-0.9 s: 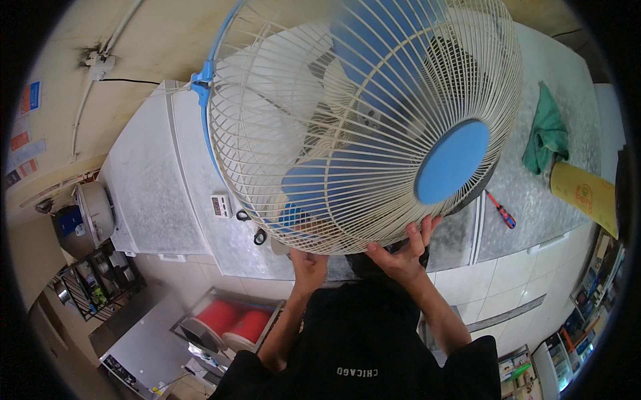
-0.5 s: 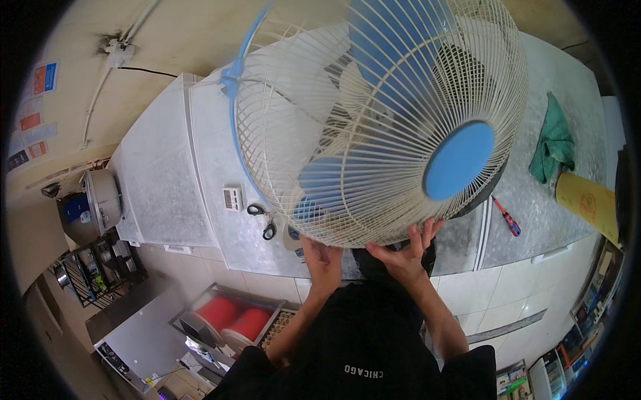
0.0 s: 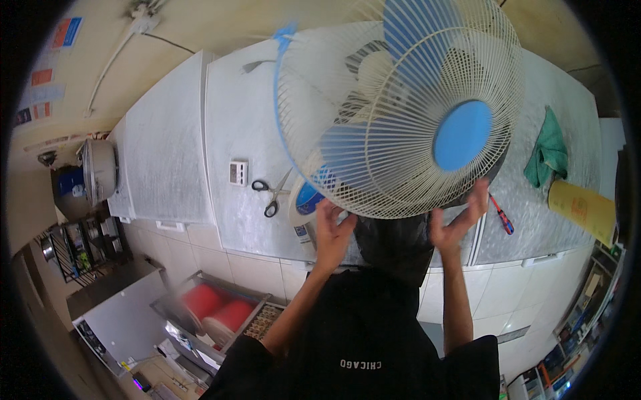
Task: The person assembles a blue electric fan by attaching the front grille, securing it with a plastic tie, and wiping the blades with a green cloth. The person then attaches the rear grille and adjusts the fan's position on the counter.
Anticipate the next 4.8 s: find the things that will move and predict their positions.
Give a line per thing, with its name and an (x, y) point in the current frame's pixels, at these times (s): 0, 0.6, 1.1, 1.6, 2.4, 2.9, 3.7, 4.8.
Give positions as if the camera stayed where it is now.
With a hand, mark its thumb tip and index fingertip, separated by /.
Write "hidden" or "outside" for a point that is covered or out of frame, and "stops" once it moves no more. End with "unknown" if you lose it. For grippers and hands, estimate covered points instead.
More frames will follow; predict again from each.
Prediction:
blue and white electric fan: (396, 112) (418, 103) (391, 93) (386, 82) (389, 80) (380, 83) stops
left hand: (355, 219)/(338, 194) (384, 205)/(363, 187) (334, 175)/(311, 152) (286, 154)/(293, 148) (278, 53)/(253, 49) (230, 144)/(210, 126) (287, 298)/(299, 295) (242, 205)/(231, 189)
right hand: (430, 207)/(469, 191) (522, 107)/(503, 99) (523, 58)/(508, 74) (524, 47)/(518, 49) (497, 7)/(486, 6) (552, 116)/(548, 102) (348, 312)/(344, 297) (339, 144)/(362, 135)

